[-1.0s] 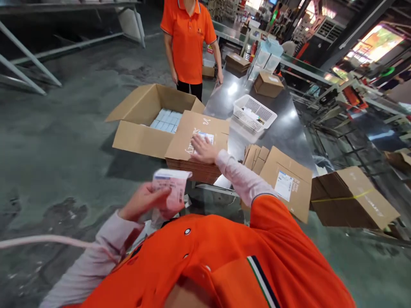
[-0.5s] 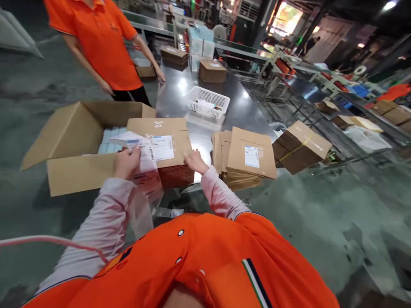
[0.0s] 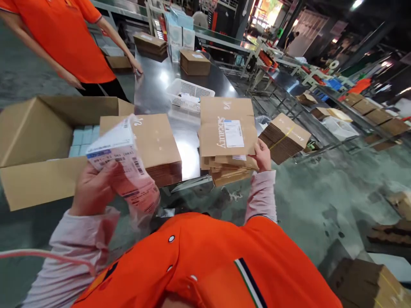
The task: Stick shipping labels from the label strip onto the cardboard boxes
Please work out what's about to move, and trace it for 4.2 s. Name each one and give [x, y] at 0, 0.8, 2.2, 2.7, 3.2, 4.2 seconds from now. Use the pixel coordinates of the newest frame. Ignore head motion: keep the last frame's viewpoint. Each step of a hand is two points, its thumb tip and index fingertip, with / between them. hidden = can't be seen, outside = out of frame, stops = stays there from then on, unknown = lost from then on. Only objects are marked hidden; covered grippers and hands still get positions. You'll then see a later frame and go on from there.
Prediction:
strip of shipping labels: [125, 164] [163, 195] [125, 202] [133, 185] [142, 168] [159, 187]
flattened cardboard box: [148, 139] [148, 139] [148, 139] [135, 142] [234, 140] [233, 147]
left hand: [128, 158]/[122, 154] [165, 191]/[162, 189] [131, 204]/[131, 206] unknown

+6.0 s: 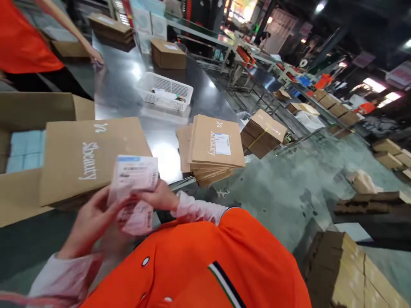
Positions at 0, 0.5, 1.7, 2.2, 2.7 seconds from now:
strip of shipping labels: [135, 192] [119, 201] [96, 177] [101, 174] [108, 171]
flattened cardboard box: [95, 157] [95, 157] [95, 157] [103, 146] [221, 144]
left hand: [131, 196]/[124, 190] [114, 194]/[111, 203] [67, 172]/[72, 176] unknown
right hand: [125, 195]/[126, 187] [116, 194]/[111, 196] [109, 156]/[104, 147] [145, 146]/[151, 138] [175, 164]/[184, 140]

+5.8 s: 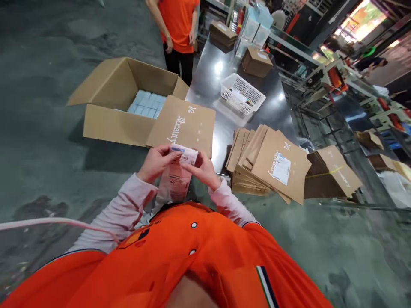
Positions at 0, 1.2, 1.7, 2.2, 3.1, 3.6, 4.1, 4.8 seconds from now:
strip of shipping labels: [179, 171] [162, 142] [162, 116] [201, 157] [176, 172] [165, 141] [168, 120] [183, 162]
flattened cardboard box: [184, 127] [187, 129] [235, 111] [291, 172] [291, 172] [291, 172] [291, 172] hidden
flattened cardboard box: hidden hidden [180, 128] [180, 128] [180, 128] [186, 131] [244, 114] [287, 167]
left hand: [185, 155]/[181, 154] [159, 127]/[157, 133] [167, 113]/[165, 120] [196, 161]/[192, 157] [181, 183]/[181, 182] [161, 132]/[159, 134] [170, 122]/[170, 122] [186, 155]/[182, 157]
right hand: [181, 162]/[185, 152] [196, 150]/[196, 148] [264, 148]/[267, 140] [203, 162]/[206, 149] [183, 124]/[192, 113] [197, 152]/[202, 147] [279, 153]/[281, 146] [184, 155]/[188, 146]

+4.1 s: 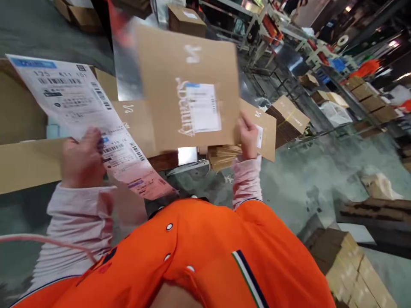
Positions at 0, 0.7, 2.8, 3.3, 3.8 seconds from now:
strip of shipping labels: [96, 128] [145, 168] hidden hidden [159, 159]
flattened cardboard box: [189, 91] [250, 130] [250, 130] [250, 130] hidden
flattened cardboard box: [136, 127] [136, 127] hidden [223, 86] [250, 130]
left hand: [100, 130]/[103, 130] [143, 160]/[142, 163] unknown
right hand: [238, 120]/[238, 112] [140, 160]/[143, 149] unknown

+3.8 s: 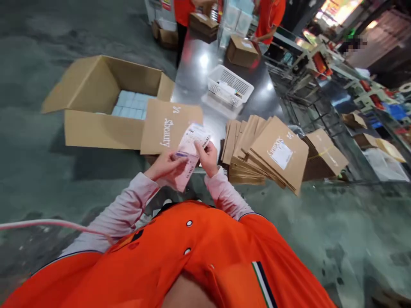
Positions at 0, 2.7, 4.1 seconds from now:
strip of shipping labels: [189, 154] hidden [162, 163]
flattened cardboard box: [171, 127] [206, 106] [274, 147]
right hand: [189, 148]/[191, 138] [235, 132]/[235, 127] [161, 150]/[167, 148]

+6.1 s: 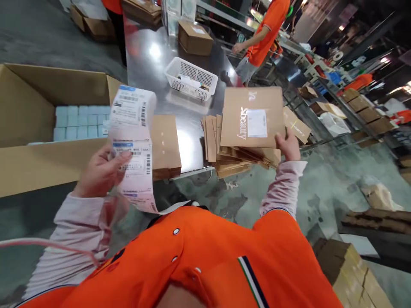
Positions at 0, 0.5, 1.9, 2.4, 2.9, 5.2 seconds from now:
strip of shipping labels: [133, 147] [145, 184] hidden [135, 170] [152, 182] [150, 166]
flattened cardboard box: [253, 117] [249, 134] [249, 134] hidden hidden hidden
flattened cardboard box: [157, 143] [157, 143] [139, 144] [260, 116] [252, 132] hidden
left hand: [138, 154]/[127, 152] [147, 164]/[147, 164] unknown
right hand: [274, 128]/[280, 122] [146, 174]/[150, 166] [165, 156]/[171, 151] [284, 124]/[291, 118] [149, 172]/[148, 170] [216, 145]/[225, 127]

